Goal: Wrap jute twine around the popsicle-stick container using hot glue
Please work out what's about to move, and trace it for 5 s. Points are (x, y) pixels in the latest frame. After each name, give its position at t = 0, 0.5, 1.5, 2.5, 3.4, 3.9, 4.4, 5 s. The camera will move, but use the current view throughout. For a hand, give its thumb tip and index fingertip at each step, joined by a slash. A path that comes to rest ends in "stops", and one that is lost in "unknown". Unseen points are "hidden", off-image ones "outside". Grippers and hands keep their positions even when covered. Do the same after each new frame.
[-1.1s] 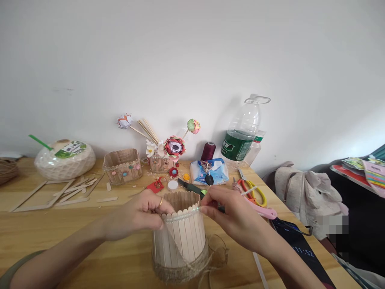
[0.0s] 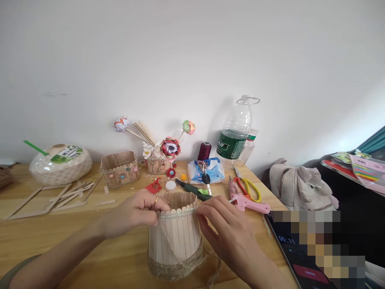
jute twine strand: (189, 267) (189, 269) (186, 217) (184, 216) (179, 214) (180, 217) stops
silvery white trim strip: (194, 210) (206, 208) (221, 200) (220, 196) (244, 219) (240, 211) (185, 214) (245, 216)
left hand: (157, 225)/(167, 233) (158, 228)/(169, 237) (159, 231)/(171, 242) (158, 230)/(162, 238) (174, 222)/(168, 229) (172, 222)/(161, 226) (175, 216)/(159, 226) (179, 211)/(166, 228)
right hand: (200, 213)/(196, 217) (213, 210)/(208, 215) (199, 214)/(201, 225) (202, 211)/(202, 219) (187, 221)/(182, 219) (193, 214)/(185, 220) (198, 215)/(189, 219) (193, 219)/(185, 218)

